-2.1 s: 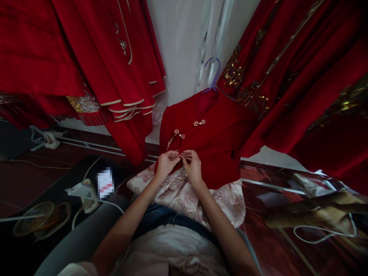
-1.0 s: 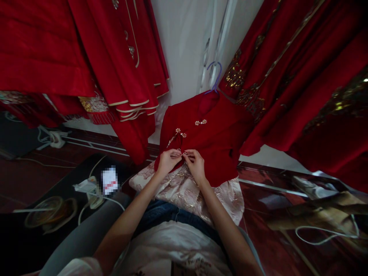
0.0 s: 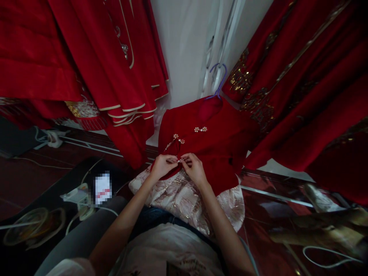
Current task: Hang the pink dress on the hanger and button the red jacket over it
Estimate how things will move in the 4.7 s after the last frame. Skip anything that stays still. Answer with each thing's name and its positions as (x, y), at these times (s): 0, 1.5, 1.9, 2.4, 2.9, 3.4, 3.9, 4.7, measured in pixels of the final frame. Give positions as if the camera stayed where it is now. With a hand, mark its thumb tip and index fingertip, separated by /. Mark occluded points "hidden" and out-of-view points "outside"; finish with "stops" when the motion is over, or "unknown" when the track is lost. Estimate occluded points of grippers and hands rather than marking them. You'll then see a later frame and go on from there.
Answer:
red jacket with flower clasps: (202, 143) (203, 144) (203, 144) (202, 144) (206, 145) (212, 141) (200, 138) (204, 144)
left hand: (178, 163)/(179, 160) (184, 162)/(185, 162) (183, 145)/(183, 140) (182, 142)/(182, 140) (196, 135)/(196, 131) (208, 131)/(209, 129) (201, 130)/(203, 129) (206, 133)/(206, 131)
right hand: (184, 160)/(182, 158) (204, 154)/(201, 153) (208, 154)/(206, 152) (209, 153)/(207, 151) (216, 153)/(213, 152) (224, 149)/(221, 148) (201, 149)/(200, 147) (204, 154)/(202, 151)

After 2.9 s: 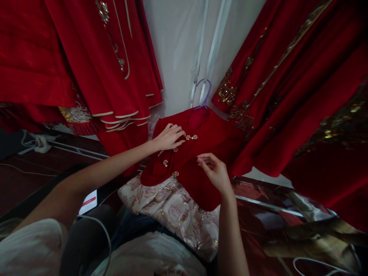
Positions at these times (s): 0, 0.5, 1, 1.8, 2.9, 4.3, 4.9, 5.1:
red jacket with flower clasps: (191, 152) (198, 146) (181, 142) (184, 152) (191, 125) (150, 151) stops
pink brocade dress: (175, 205) (175, 205) (175, 205) (175, 205) (175, 205) (189, 188) (190, 193) (190, 191)
purple hanger: (203, 105) (203, 105) (203, 105) (203, 105) (203, 105) (202, 113) (205, 113) (200, 112)
left hand: (184, 142)/(184, 138) (195, 138)/(196, 137) (188, 138)/(190, 137) (193, 140)/(194, 138) (178, 125)/(175, 123) (159, 124)/(160, 125) (188, 149)/(186, 149) (199, 151)/(198, 151)
right hand: (200, 160)/(198, 158) (208, 156)/(205, 155) (187, 155)/(186, 153) (188, 160)/(187, 157) (229, 121)/(238, 120) (251, 144)/(251, 146) (238, 151)/(237, 150) (241, 152)/(240, 151)

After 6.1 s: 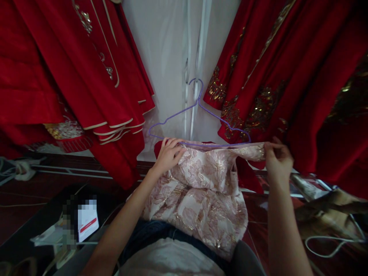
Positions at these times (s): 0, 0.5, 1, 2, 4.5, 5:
red jacket with flower clasps: (158, 150) (158, 150) (158, 150) (158, 150) (158, 150) (152, 159)
left hand: (185, 150)/(185, 152) (186, 151)/(186, 153) (187, 150)/(186, 153) (158, 136)/(159, 139) (154, 147)/(149, 148) (149, 150)/(148, 155)
right hand: (267, 145)/(268, 145) (268, 143)/(270, 144) (273, 132)/(275, 129) (234, 118)/(241, 126) (230, 120)/(237, 129) (229, 121)/(235, 129)

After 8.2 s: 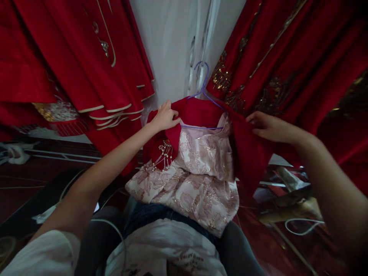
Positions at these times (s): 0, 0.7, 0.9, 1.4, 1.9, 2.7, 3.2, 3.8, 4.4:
red jacket with flower clasps: (200, 119) (201, 134) (200, 135) (199, 136) (199, 136) (200, 135) (200, 137) (198, 138) (198, 139)
left hand: (180, 120)/(175, 121) (189, 136)/(191, 132) (190, 133)/(186, 130) (193, 134)/(194, 132) (197, 134)/(196, 133) (198, 133)/(197, 136) (197, 131)/(197, 127) (183, 149)/(185, 146) (176, 144)/(176, 142)
right hand: (255, 133)/(246, 124) (195, 135)/(196, 137) (199, 130)/(202, 129) (199, 131)/(201, 129) (200, 131)/(200, 127) (200, 133)/(200, 126) (202, 144)/(203, 135) (188, 146)/(191, 143) (184, 151)/(185, 146)

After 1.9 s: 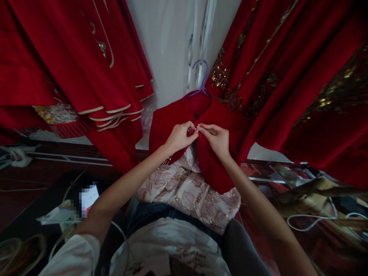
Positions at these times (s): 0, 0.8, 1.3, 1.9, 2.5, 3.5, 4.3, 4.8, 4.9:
left hand: (197, 133)/(196, 132) (198, 132)/(198, 135) (197, 130)/(196, 126) (184, 148)/(185, 145) (176, 143)/(176, 141) (176, 141)/(176, 138) (164, 153)/(163, 146) (156, 146)/(162, 146) (156, 145)/(160, 140)
right hand: (200, 130)/(200, 125) (200, 131)/(200, 125) (202, 143)/(203, 133) (188, 145)/(191, 142) (185, 150)/(185, 145) (180, 139)/(183, 135) (188, 165)/(192, 156) (192, 165)/(192, 157) (192, 164)/(192, 157)

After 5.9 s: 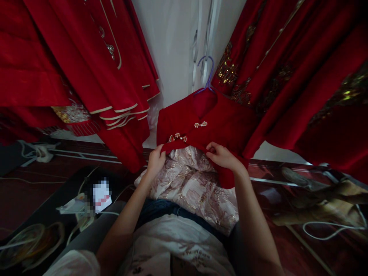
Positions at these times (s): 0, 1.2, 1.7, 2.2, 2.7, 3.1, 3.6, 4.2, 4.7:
left hand: (165, 151)/(169, 145) (179, 158)/(179, 157) (180, 159)/(181, 157) (181, 160)/(182, 156) (177, 156)/(177, 149) (184, 158)/(183, 155) (183, 158)/(184, 155) (185, 155)/(185, 154) (179, 138)/(180, 136)
right hand: (208, 153)/(207, 151) (186, 157)/(185, 152) (186, 156)/(184, 153) (186, 155)/(183, 153) (195, 149)/(194, 147) (201, 148)/(200, 147) (205, 147)/(203, 145) stops

